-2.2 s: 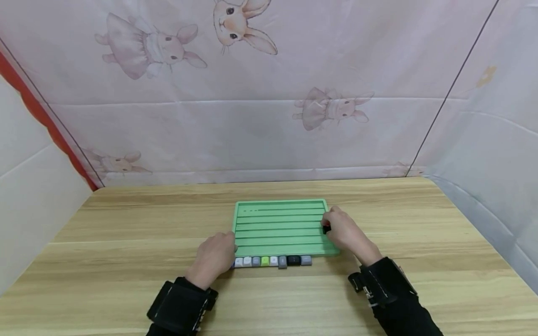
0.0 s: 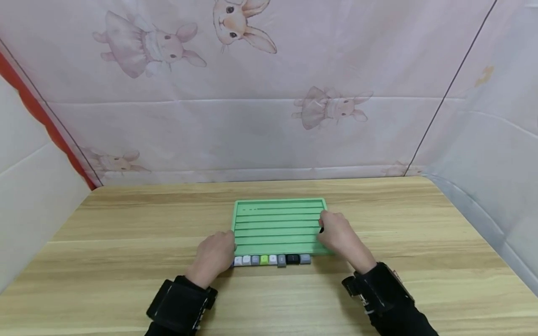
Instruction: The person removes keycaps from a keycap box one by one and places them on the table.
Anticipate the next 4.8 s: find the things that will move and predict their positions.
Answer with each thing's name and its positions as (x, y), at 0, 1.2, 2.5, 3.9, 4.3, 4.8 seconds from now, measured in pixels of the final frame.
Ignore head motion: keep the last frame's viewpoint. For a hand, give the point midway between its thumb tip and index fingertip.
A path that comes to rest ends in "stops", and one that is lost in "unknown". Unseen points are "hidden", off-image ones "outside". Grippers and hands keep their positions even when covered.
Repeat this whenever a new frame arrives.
small black keycap: (322, 229) (312, 238) (315, 247) stops
right hand: (318, 232) (305, 241) (311, 249) stops

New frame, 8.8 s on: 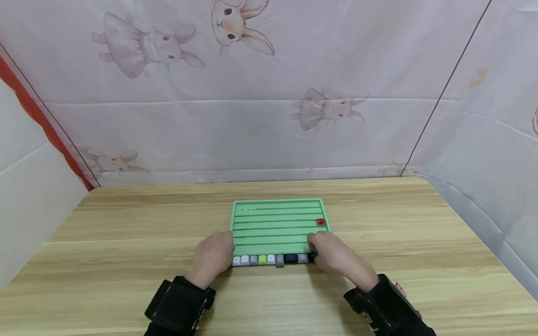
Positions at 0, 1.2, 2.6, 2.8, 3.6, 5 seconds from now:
right hand: (314, 255) (314, 254) (314, 239) (316, 234) (320, 225) (317, 218)

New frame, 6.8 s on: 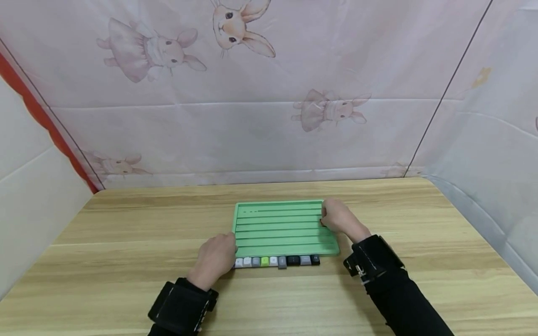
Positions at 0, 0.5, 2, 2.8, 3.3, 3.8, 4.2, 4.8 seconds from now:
red keycap: hidden hidden hidden (326, 234) (326, 236) (327, 238) (326, 244) (327, 249)
right hand: (318, 221) (323, 221) (321, 240) (319, 241) (321, 236) (318, 244) (321, 249) (325, 255)

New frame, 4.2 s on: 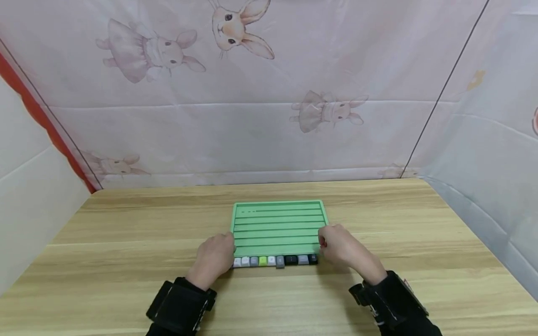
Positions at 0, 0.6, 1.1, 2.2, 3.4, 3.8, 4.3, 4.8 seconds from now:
red keycap: (324, 244) (325, 249) (322, 255) stops
right hand: (319, 249) (322, 255) (321, 258) (321, 259) (325, 260) (323, 260) (322, 261) (318, 262)

